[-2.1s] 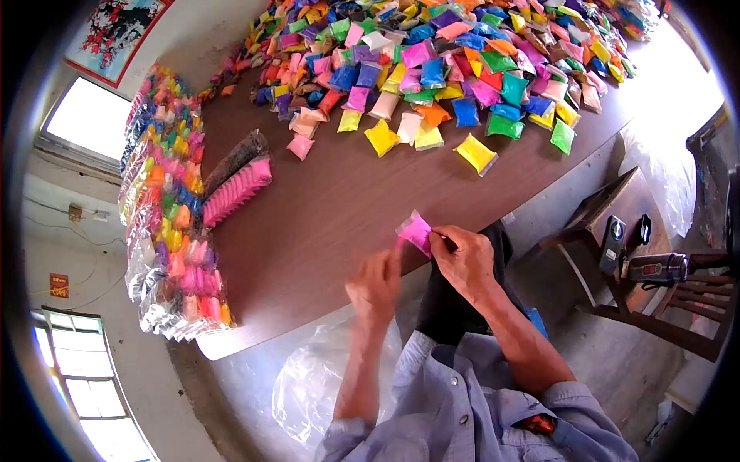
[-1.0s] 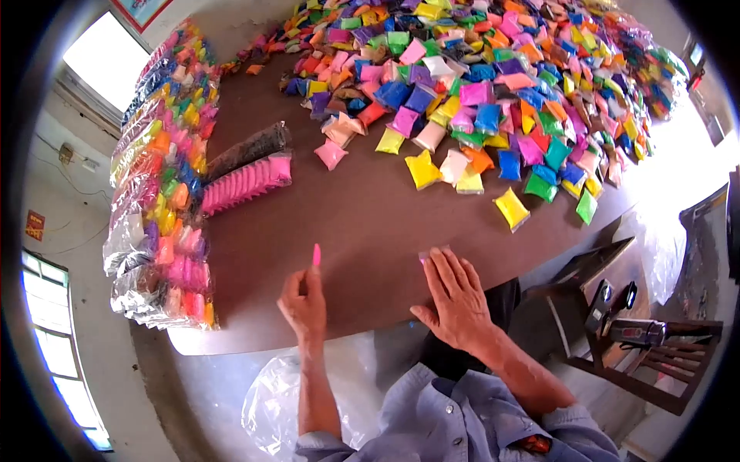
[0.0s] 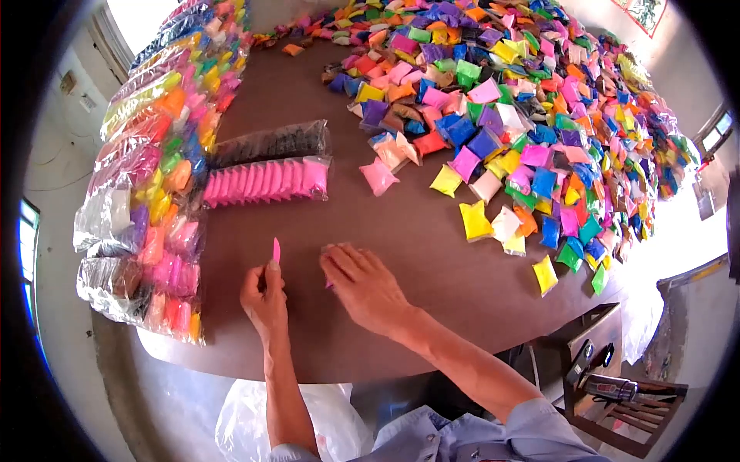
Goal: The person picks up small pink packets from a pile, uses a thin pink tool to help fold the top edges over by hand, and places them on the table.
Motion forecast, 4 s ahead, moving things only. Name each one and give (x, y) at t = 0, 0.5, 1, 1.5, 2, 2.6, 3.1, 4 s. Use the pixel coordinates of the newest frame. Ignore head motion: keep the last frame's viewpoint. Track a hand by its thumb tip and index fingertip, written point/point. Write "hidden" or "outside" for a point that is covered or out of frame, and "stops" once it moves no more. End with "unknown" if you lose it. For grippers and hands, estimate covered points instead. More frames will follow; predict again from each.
small pink packet: (465, 163) (465, 163) (458, 161) (474, 183) (469, 182) (486, 195) (472, 318) (466, 335)
thin pink plastic tool: (276, 253) (275, 252) (276, 251) (277, 253) (279, 254) (276, 254) (398, 336) (427, 377)
left hand: (272, 262)/(277, 273) (269, 262)/(276, 273) (271, 261)/(276, 274) (271, 260)/(275, 273) (272, 261)/(276, 273) (269, 260)/(274, 271) (373, 342)/(369, 345) (470, 337)/(463, 334)
right hand: (336, 286)/(327, 259) (317, 291)/(314, 252) (471, 185)/(461, 163) (485, 206)/(487, 195) (488, 196)/(473, 179) (507, 200)/(505, 192) (494, 321)/(488, 314) (492, 334)/(484, 325)

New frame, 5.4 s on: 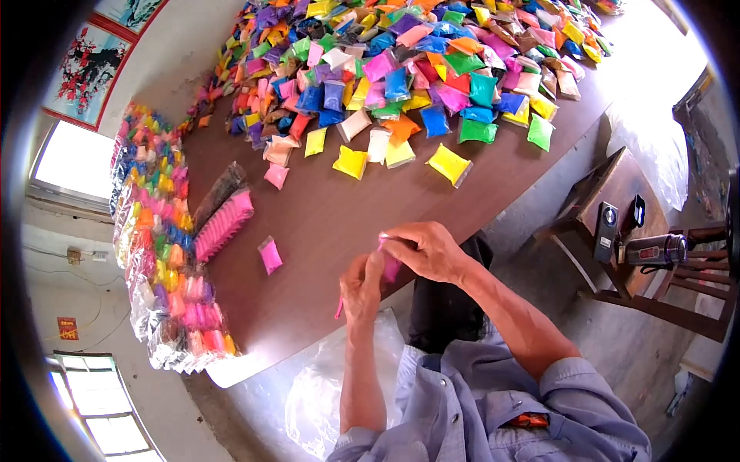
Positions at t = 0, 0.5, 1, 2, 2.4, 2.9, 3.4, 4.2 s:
left hand: (374, 253)/(383, 260) (368, 253)/(377, 255) (372, 255)/(377, 255) (376, 255)/(376, 250) (368, 258)/(368, 252) stops
right hand: (388, 246)/(385, 237) (388, 257)/(387, 245) (387, 259)/(388, 248) (391, 253)/(391, 250) (387, 260)/(384, 247) (384, 265)/(384, 251) (387, 266)/(384, 248) (391, 262)/(388, 247)

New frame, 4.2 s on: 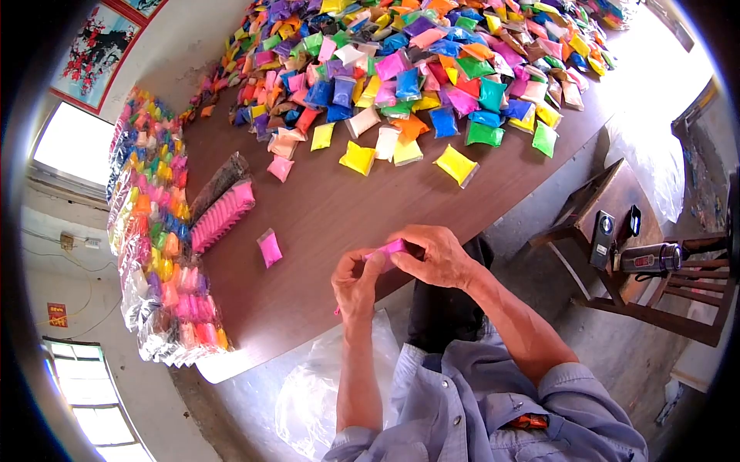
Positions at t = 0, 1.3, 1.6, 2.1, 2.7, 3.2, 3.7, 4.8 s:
left hand: (374, 255)/(372, 250) (386, 255)/(381, 247) (386, 256)/(383, 249) (390, 257)/(385, 253) (388, 255)/(385, 253) (383, 250)/(382, 245) (380, 248)/(380, 246) (386, 251)/(382, 247)
right hand: (396, 258)/(393, 243) (399, 247)/(392, 238) (396, 252)/(392, 237) (400, 245)/(393, 234) (401, 246)/(398, 228) stops

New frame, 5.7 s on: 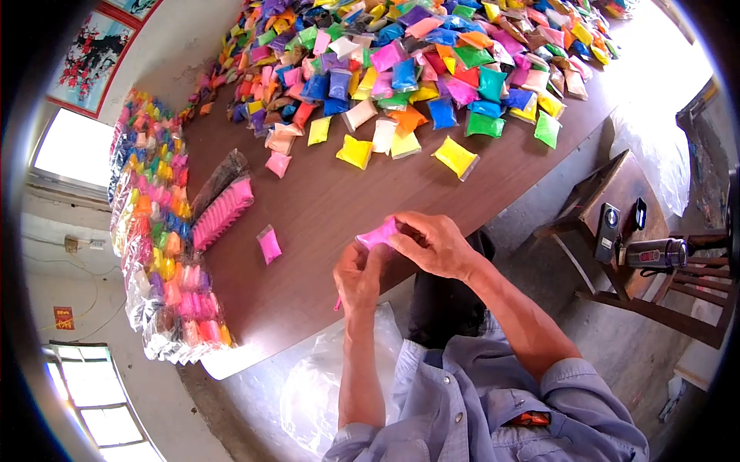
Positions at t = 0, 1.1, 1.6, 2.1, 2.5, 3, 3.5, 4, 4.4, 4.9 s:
small pink packet: (378, 234) (399, 226) (411, 234) (412, 232) (412, 232) (412, 232) (409, 232) (402, 238) stops
thin pink plastic tool: (338, 304) (338, 304) (338, 304) (338, 304) (338, 304) (338, 304) (338, 304) (322, 277) (327, 276) (330, 270)
left hand: (383, 245)/(379, 242) (386, 266)/(354, 239) (383, 284)/(346, 257) (339, 303)/(288, 288) (346, 318)/(298, 299) (392, 353)/(368, 333) (329, 308)/(316, 299) (332, 285)/(328, 286) stops
right hand: (395, 238)/(391, 223) (408, 238)/(414, 211) (419, 251)/(418, 218) (388, 400)/(375, 389) (345, 361)/(337, 323) (369, 305)/(375, 305) (427, 249)/(416, 234) (409, 256)/(402, 235) stops

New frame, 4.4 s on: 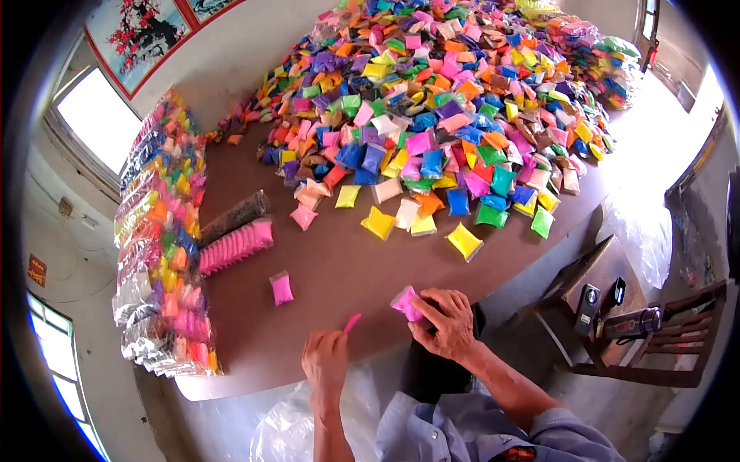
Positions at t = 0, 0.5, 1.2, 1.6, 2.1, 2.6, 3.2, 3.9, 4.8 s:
thin pink plastic tool: (350, 325) (350, 320) (352, 308) (394, 292) (386, 274) (393, 281) (395, 287) (392, 282) hidden
left hand: (342, 337)/(340, 337) (339, 334)/(336, 335) (343, 329)/(344, 316) (379, 322)/(378, 316) (377, 297)/(372, 299) (392, 294)/(385, 298) (397, 300)/(391, 305) (379, 302)/(372, 308) (405, 310)/(397, 316)

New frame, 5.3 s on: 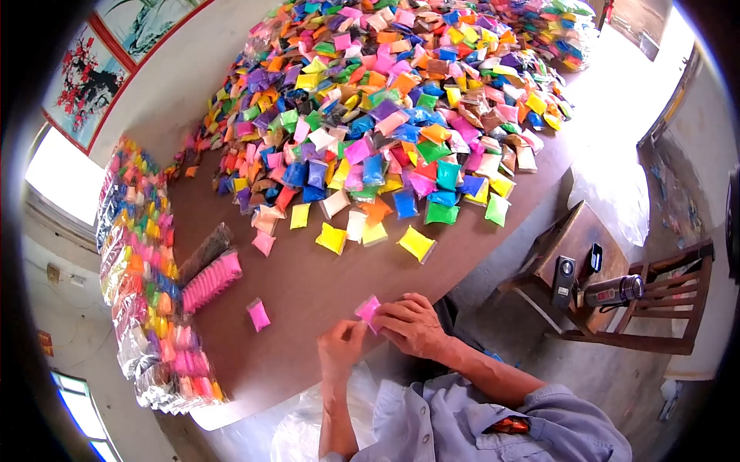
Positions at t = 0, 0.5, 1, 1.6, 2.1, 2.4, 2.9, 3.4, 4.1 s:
small pink packet: (369, 312) (370, 306) (377, 296) (378, 296) (378, 298) (378, 298) (380, 307) stops
thin pink plastic tool: hidden (346, 311) (359, 305) (375, 296) (363, 287) (357, 297) (366, 298) stops
left hand: (361, 322)/(357, 327) (342, 320)/(341, 328) (377, 310)/(373, 312) (376, 302)/(369, 308) (361, 295)/(355, 304) (355, 305)/(350, 314) (363, 306)/(356, 313) (364, 310)/(359, 317) (361, 311)/(357, 319)
right hand: (384, 331)/(375, 320) (382, 321)/(379, 307) (395, 308)/(391, 299) (393, 309)/(389, 298) (391, 310)/(388, 298) (390, 310)/(386, 297) (390, 310)/(387, 300) (389, 307)/(384, 297) (392, 303)/(389, 297)

